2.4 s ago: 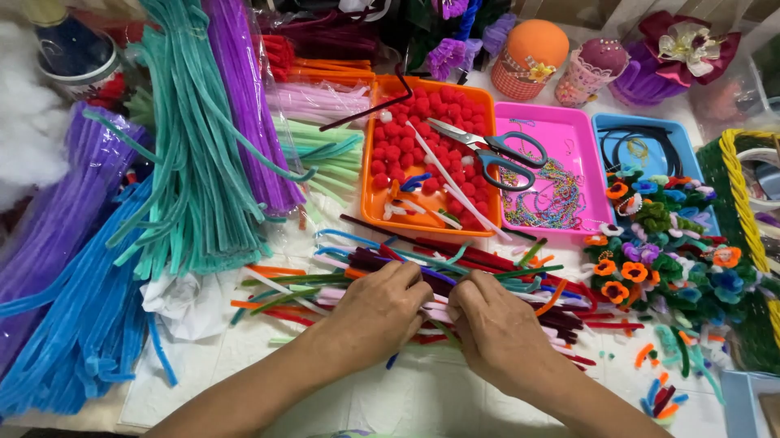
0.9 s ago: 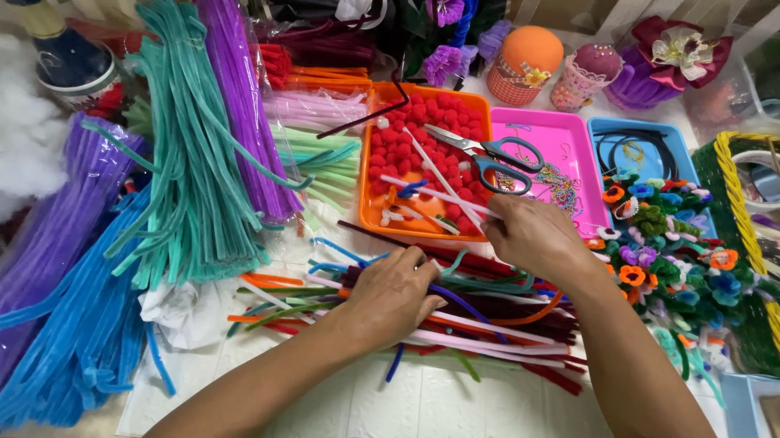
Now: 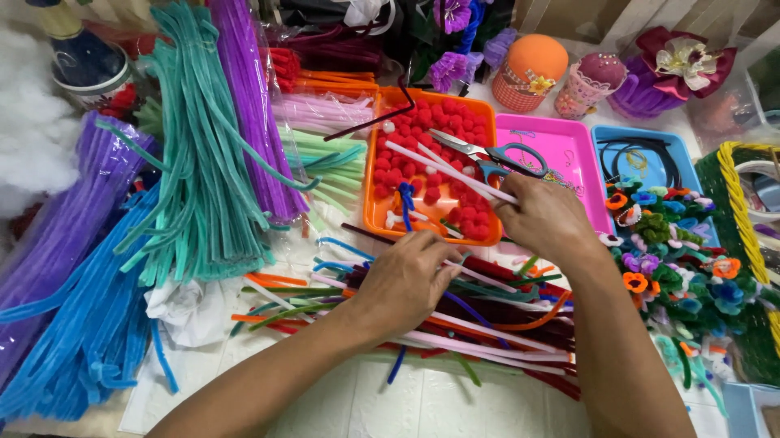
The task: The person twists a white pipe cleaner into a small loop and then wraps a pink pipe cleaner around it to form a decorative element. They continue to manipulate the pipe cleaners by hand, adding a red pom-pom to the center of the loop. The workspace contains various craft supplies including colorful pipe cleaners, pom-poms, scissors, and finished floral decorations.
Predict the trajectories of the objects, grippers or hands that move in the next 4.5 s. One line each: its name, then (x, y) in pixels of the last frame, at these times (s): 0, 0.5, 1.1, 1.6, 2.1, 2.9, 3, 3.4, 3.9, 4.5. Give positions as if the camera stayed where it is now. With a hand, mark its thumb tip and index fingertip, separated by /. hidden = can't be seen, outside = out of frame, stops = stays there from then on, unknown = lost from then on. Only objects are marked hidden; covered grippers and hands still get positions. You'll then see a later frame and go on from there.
white plastic stick: (466, 180) (452, 175) (456, 157) (444, 192) (468, 233) (480, 228) (479, 220) (459, 192) (424, 189) (453, 201)
light pink pipe cleaner: (453, 173) (486, 165) (507, 146) (512, 177) (541, 232) (508, 207) (504, 203) (482, 182) (465, 211) (492, 240)
left hand: (456, 268)/(457, 260) (467, 186)/(468, 177) (477, 203)/(472, 176) (439, 176)/(449, 187) (468, 216)/(480, 233) (486, 251)/(488, 224) (489, 245)/(492, 216) (468, 207)/(467, 183) (464, 198)/(470, 176) (476, 229)/(481, 209)
right hand: (501, 209)/(502, 204) (516, 215)/(500, 220) (511, 198)/(501, 209) (533, 215)/(520, 210) (591, 234)/(544, 224) (523, 209)/(503, 192) (521, 212)/(509, 201) (503, 227)/(496, 249) (476, 252)/(494, 257) (519, 251)/(519, 258)

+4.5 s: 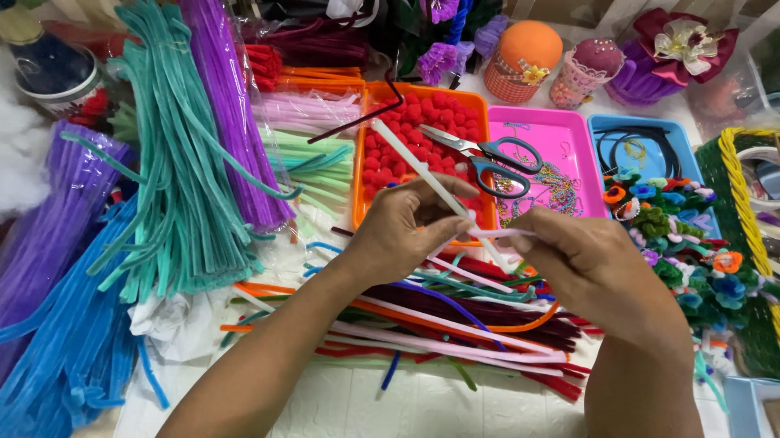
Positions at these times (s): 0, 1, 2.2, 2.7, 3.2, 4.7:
white plastic stick: (442, 195) (421, 184) (416, 179) (449, 205) (411, 168) (410, 181)
light pink pipe cleaner: (485, 232) (461, 211) (456, 190) (484, 233) (454, 180) (454, 185)
left hand: (469, 222)/(474, 200) (461, 196)/(468, 183) (456, 192)/(452, 171) (473, 232)/(482, 213) (445, 183)/(434, 163) (448, 183)/(449, 159)
right hand: (513, 244)/(514, 250) (477, 249)/(483, 262) (454, 233)/(450, 262) (521, 225)/(521, 249) (458, 218)/(446, 244) (449, 198)/(438, 206)

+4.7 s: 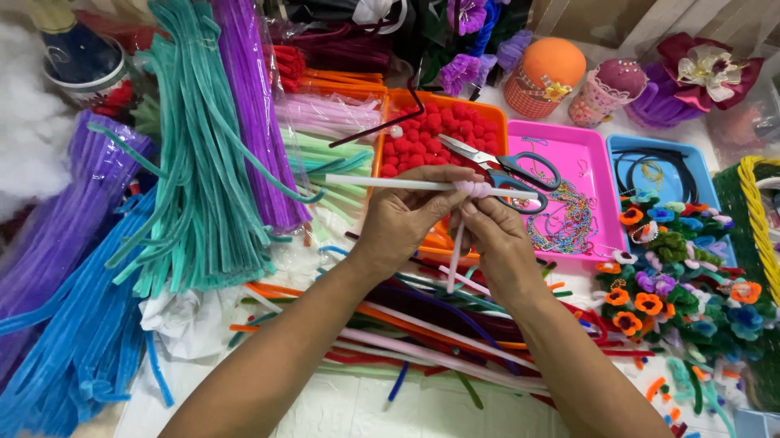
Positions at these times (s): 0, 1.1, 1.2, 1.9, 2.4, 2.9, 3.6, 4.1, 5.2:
white plastic stick: (431, 186) (458, 273) (468, 269) (450, 251) (509, 268) (493, 183) (492, 193) (489, 184) (481, 228)
light pink pipe cleaner: (473, 192) (475, 238) (476, 241) (476, 223) (478, 225) (476, 213) (483, 201) (472, 201) (463, 256)
left hand: (469, 190)/(472, 166) (471, 237)/(479, 219) (476, 236)/(483, 224) (462, 223)/(469, 206) (480, 229)/(468, 215) (474, 206)/(472, 184) (464, 175)/(485, 186) (471, 208)/(474, 192) (473, 237)/(472, 222)
right hand: (465, 205)/(453, 212) (478, 243)/(474, 251) (481, 242)/(477, 251) (481, 230)/(475, 242) (485, 231)/(479, 247) (487, 224)/(481, 237) (492, 213)/(489, 222) (479, 216)/(472, 214) (496, 226)/(499, 233)

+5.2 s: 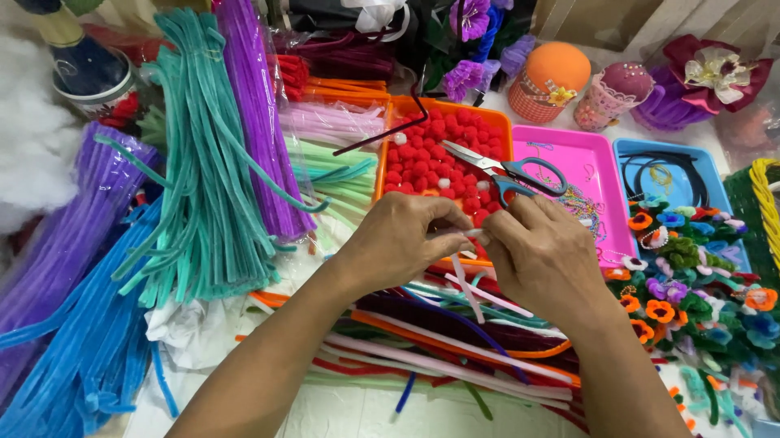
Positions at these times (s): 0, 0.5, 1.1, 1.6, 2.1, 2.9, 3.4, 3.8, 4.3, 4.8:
white plastic stick: (478, 234) (482, 246) (489, 257) (489, 252) (483, 245) (547, 214) (483, 211) stops
light pink pipe cleaner: (459, 262) (449, 268) (447, 275) (441, 268) (449, 250) (427, 238) (453, 223) (466, 224) (487, 229) (473, 230)
left hand: (469, 242)/(469, 228) (460, 248)/(462, 241) (456, 255)/(461, 257) (454, 248)/(456, 254) (465, 245)/(474, 234) (447, 228)/(445, 219) (449, 202)/(455, 194) (452, 205)/(456, 191) (460, 216)/(469, 207) (468, 209)/(468, 208)
right hand: (493, 231)/(496, 238) (497, 244)/(507, 261) (505, 257)/(523, 268) (506, 249)/(522, 261) (494, 248)/(496, 251) (570, 228)/(560, 209) (507, 207)/(503, 202) (503, 261)/(489, 250) (562, 246)/(539, 255) (491, 239)/(499, 252)

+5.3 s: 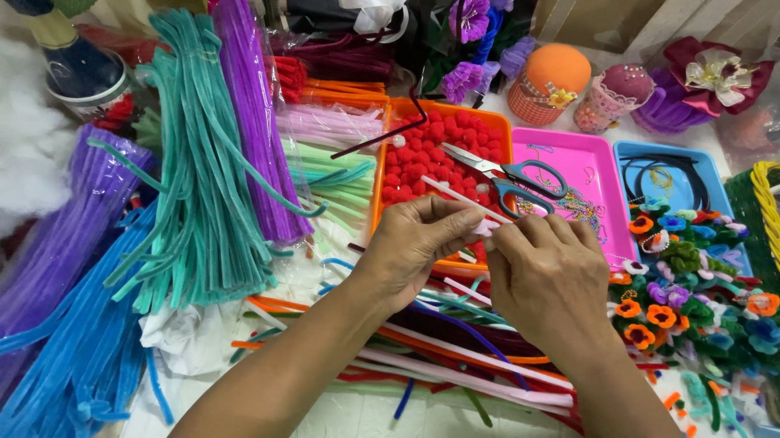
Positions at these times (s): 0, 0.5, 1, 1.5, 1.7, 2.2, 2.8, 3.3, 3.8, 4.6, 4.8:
light pink pipe cleaner: (484, 227) (489, 226) (491, 219) (477, 238) (463, 258) (450, 303) (454, 297) (454, 273) (441, 257) (428, 277) (424, 270)
left hand: (476, 215)/(475, 215) (493, 224)/(480, 213) (496, 232)/(485, 220) (481, 252)/(469, 243) (462, 265)/(452, 255) (448, 299)/(439, 288) (460, 304)/(451, 296) (444, 295)/(436, 285) (428, 275)/(427, 265) (431, 286)/(428, 270) (423, 277)/(422, 262)
right hand: (498, 237)/(501, 249) (495, 244)/(501, 258) (500, 236)/(500, 254) (492, 244)/(489, 256) (494, 244)/(497, 235) (448, 282)/(449, 287) (459, 252)/(453, 258) (487, 234)/(481, 240) (486, 234)/(477, 237) (447, 279)/(448, 281) (439, 281)/(443, 295)

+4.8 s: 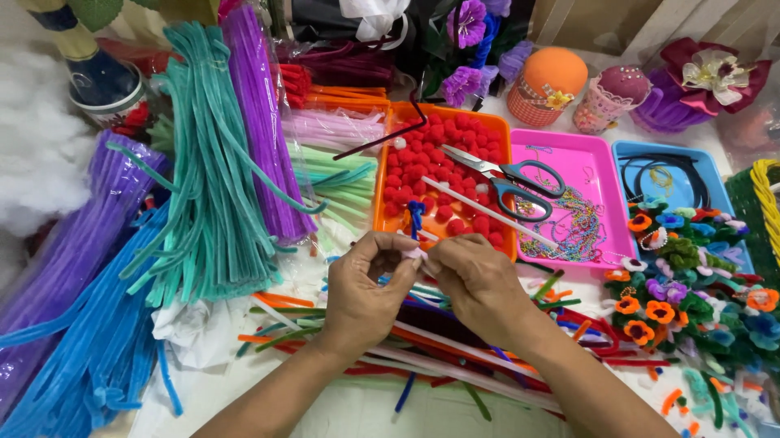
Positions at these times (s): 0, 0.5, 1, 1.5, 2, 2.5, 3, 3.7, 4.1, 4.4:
light pink pipe cleaner: (416, 254) (442, 248) (459, 259) (463, 262) (455, 257) (449, 267) (453, 272) (446, 276) (447, 264) (445, 261)
left hand: (415, 260)/(413, 246) (449, 252)/(445, 240) (456, 262)/(460, 239) (465, 268)/(464, 253) (457, 266)/(458, 251) (442, 265)/(450, 256) (445, 274)/(456, 269) (457, 282)/(458, 264) (440, 275)/(444, 256) (447, 276)/(445, 265)
right hand: (430, 265)/(434, 278) (452, 267)/(455, 243) (473, 257)/(464, 265) (463, 263)/(450, 255) (462, 262)/(451, 273) (478, 260)/(466, 249) (470, 270)/(466, 270) (462, 273)/(458, 277) (465, 272)/(456, 275) (456, 262)/(460, 277)

